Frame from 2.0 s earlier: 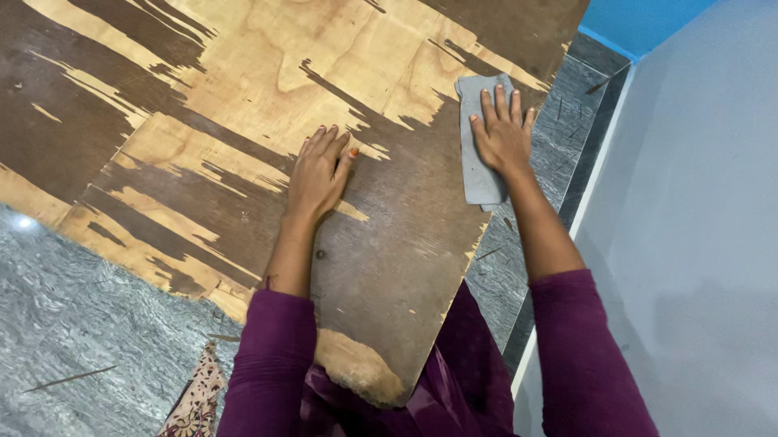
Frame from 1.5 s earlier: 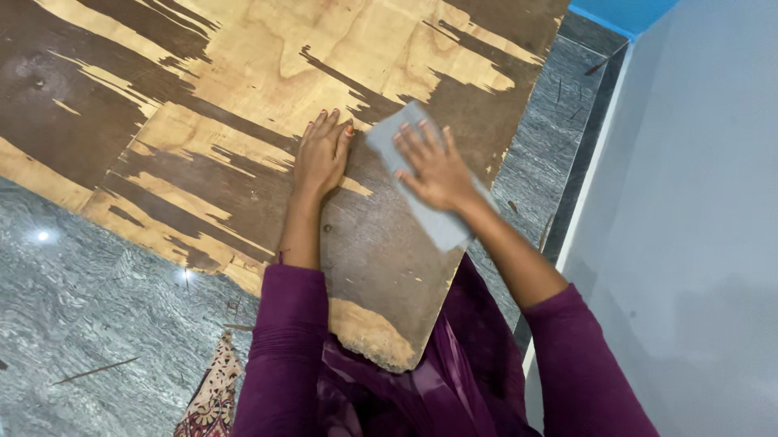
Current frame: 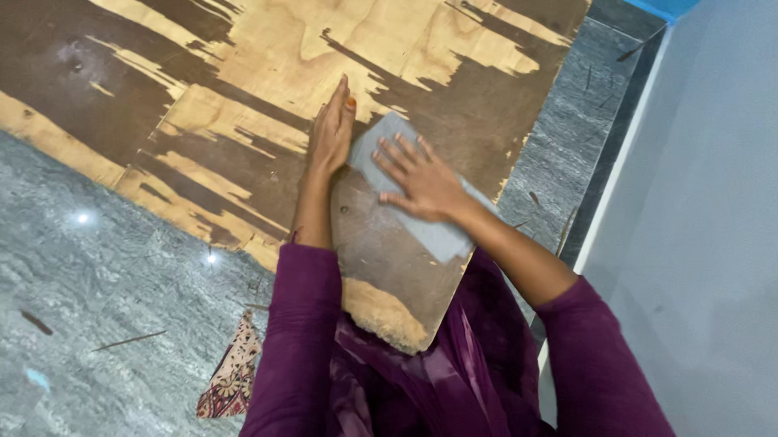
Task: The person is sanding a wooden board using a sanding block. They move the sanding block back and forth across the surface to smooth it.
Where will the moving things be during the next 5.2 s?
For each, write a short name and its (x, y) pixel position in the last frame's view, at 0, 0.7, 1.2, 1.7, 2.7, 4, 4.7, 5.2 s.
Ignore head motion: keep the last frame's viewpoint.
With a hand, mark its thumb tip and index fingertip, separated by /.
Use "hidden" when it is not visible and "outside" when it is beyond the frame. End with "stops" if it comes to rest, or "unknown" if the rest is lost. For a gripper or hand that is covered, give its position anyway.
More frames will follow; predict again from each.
grey folded sandpaper sheet: (419, 188) (364, 184) (341, 228) (399, 273) (433, 220) (432, 201) (457, 167) (478, 118)
left hand: (349, 98)/(340, 74) (250, 116)/(248, 108) (219, 116)/(225, 105) (259, 104)/(236, 111) (318, 99)/(283, 85) (344, 110)/(331, 99) stops
right hand: (380, 198)/(375, 154) (333, 198)/(318, 159) (315, 257)/(281, 232) (393, 302)/(364, 264) (413, 225)/(414, 181) (403, 197)/(421, 154) (433, 161)/(450, 120) (446, 103)/(473, 67)

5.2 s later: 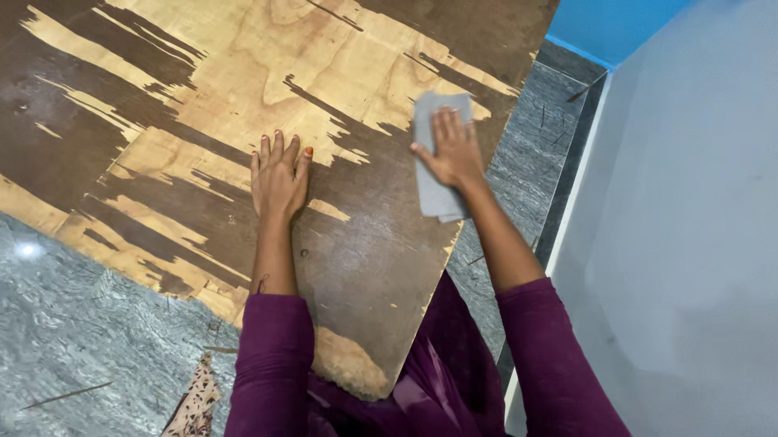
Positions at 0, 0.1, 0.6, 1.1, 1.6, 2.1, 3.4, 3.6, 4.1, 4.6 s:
grey folded sandpaper sheet: (444, 157) (416, 174) (359, 295) (388, 171) (405, 253) (336, 266) (300, 251) (323, 213) (398, 243) (334, 257)
left hand: (309, 150)/(295, 136) (308, 149)/(297, 136) (281, 142)/(288, 129) (281, 144)/(288, 133) (247, 142)/(260, 134) (260, 143)/(269, 135) (187, 164)/(205, 146) (199, 160)/(209, 144) (245, 154)/(205, 140) (249, 137)/(194, 144)
right hand: (412, 143)/(436, 108) (384, 174)/(403, 128) (322, 312)/(302, 270) (360, 163)/(365, 125) (389, 265)/(384, 220) (297, 277)/(282, 236) (266, 259)/(243, 222) (292, 218)/(277, 178) (384, 252)/(369, 217) (301, 270)/(280, 241)

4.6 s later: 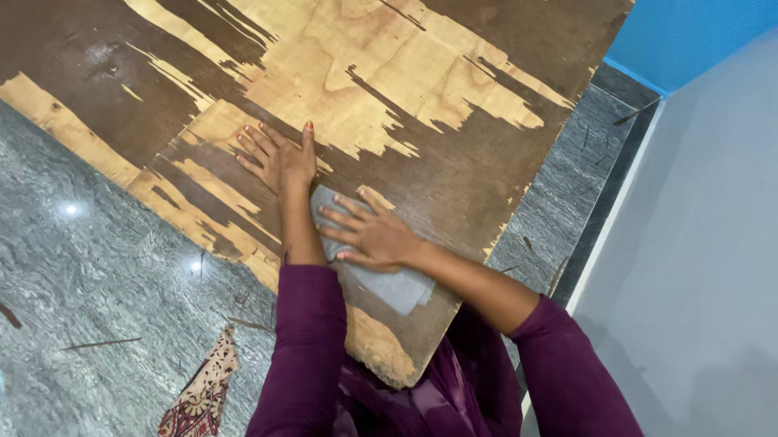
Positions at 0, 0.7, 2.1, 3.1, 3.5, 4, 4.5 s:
grey folded sandpaper sheet: (371, 250) (462, 227) (408, 241) (378, 253) (373, 233) stops
left hand: (309, 124)/(256, 123) (310, 121)/(269, 117) (320, 124)/(290, 111) (310, 117)/(290, 110) (323, 142)/(316, 144) (322, 204)/(322, 199) (297, 193)/(296, 190)
right hand: (339, 258)/(322, 227) (444, 226)/(448, 189) (373, 247)/(373, 203) (368, 280)/(370, 234) (368, 256)/(366, 216) stops

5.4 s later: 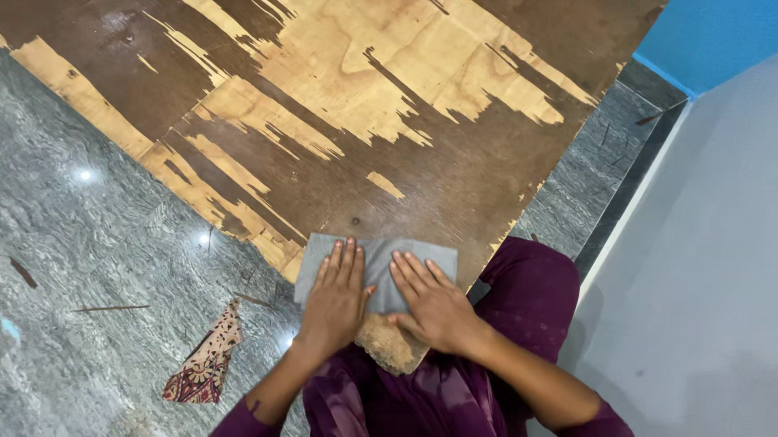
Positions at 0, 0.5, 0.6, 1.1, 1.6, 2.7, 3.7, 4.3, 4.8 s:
grey folded sandpaper sheet: (376, 274) (340, 185) (344, 189) (393, 261) (421, 188) (424, 228) (448, 163) (396, 245) (322, 179)
left hand: (371, 284)/(357, 247) (340, 190)/(335, 158) (344, 196)/(339, 164) (393, 278)/(385, 236) (423, 202)/(415, 165) (404, 255)/(396, 212) (355, 236)/(338, 203) (255, 156)/(248, 142) (255, 147)/(244, 135)
right hand: (388, 316)/(394, 262) (343, 217)/(349, 175) (348, 225)/(356, 181) (409, 300)/(409, 254) (425, 210)/(430, 177) (411, 233)/(440, 200) (440, 174)/(452, 138) (383, 241)/(401, 202) (296, 187)/(304, 144)

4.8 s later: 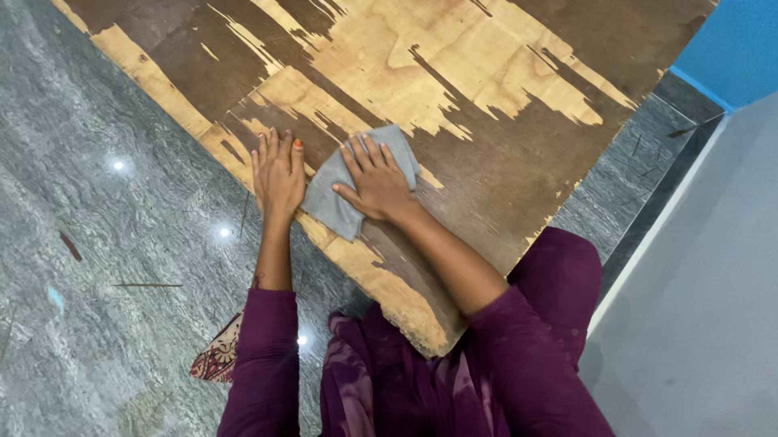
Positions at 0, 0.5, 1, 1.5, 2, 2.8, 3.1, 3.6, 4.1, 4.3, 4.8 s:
grey folded sandpaper sheet: (360, 180) (393, 238) (415, 264) (452, 192) (418, 279) (470, 230) (435, 219) (522, 147) (484, 228) (451, 255) (441, 232)
left hand: (298, 144)/(288, 132) (304, 142)/(283, 131) (376, 101)/(353, 92) (379, 111)/(351, 94) (382, 111)/(352, 93) (384, 107)/(353, 89) (386, 106)/(356, 88) (391, 117)/(361, 96) (462, 215)/(459, 197) (430, 244)/(425, 226) (429, 253)/(413, 215)
right hand: (334, 186)/(345, 144) (379, 253)/(367, 215) (390, 271)/(392, 226) (430, 189)/(446, 151) (392, 277)/(410, 231) (447, 225)/(478, 190) (414, 218)/(435, 177) (501, 137)/(532, 108) (475, 216)/(488, 190) (482, 225)/(491, 195) (442, 243)/(451, 205)

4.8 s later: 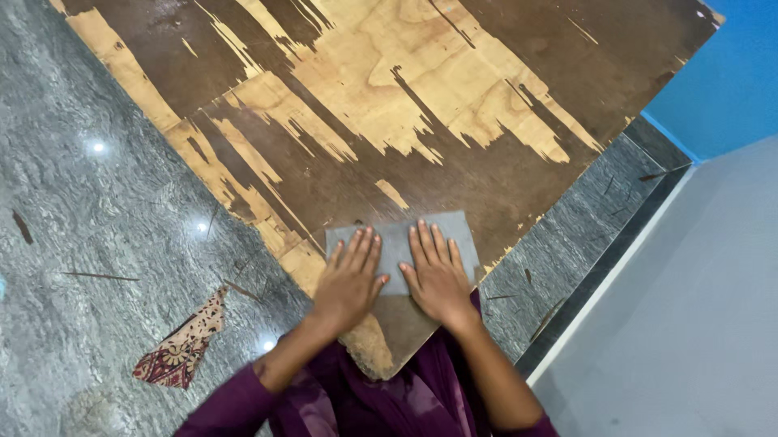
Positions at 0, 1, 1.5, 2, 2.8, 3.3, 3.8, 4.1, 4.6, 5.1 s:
grey folded sandpaper sheet: (401, 255) (403, 277) (429, 186) (431, 226) (479, 178) (467, 197) (402, 253) (382, 205) (378, 207) (393, 260)
left hand: (387, 275)/(376, 235) (391, 306)/(384, 262) (422, 204)/(417, 168) (415, 245)/(411, 206) (469, 190)/(462, 154) (457, 214)/(451, 177) (391, 277)/(383, 235) (376, 219)/(364, 183) (368, 229)/(357, 191) (332, 196)/(329, 174)
right hand: (402, 266)/(414, 229) (402, 292)/(428, 245) (424, 197)/(448, 163) (432, 238)/(449, 203) (477, 182)/(501, 157) (464, 202)/(485, 173) (402, 271)/(411, 228) (382, 220)/(387, 183) (381, 223)/(388, 185) (388, 262)/(413, 226)

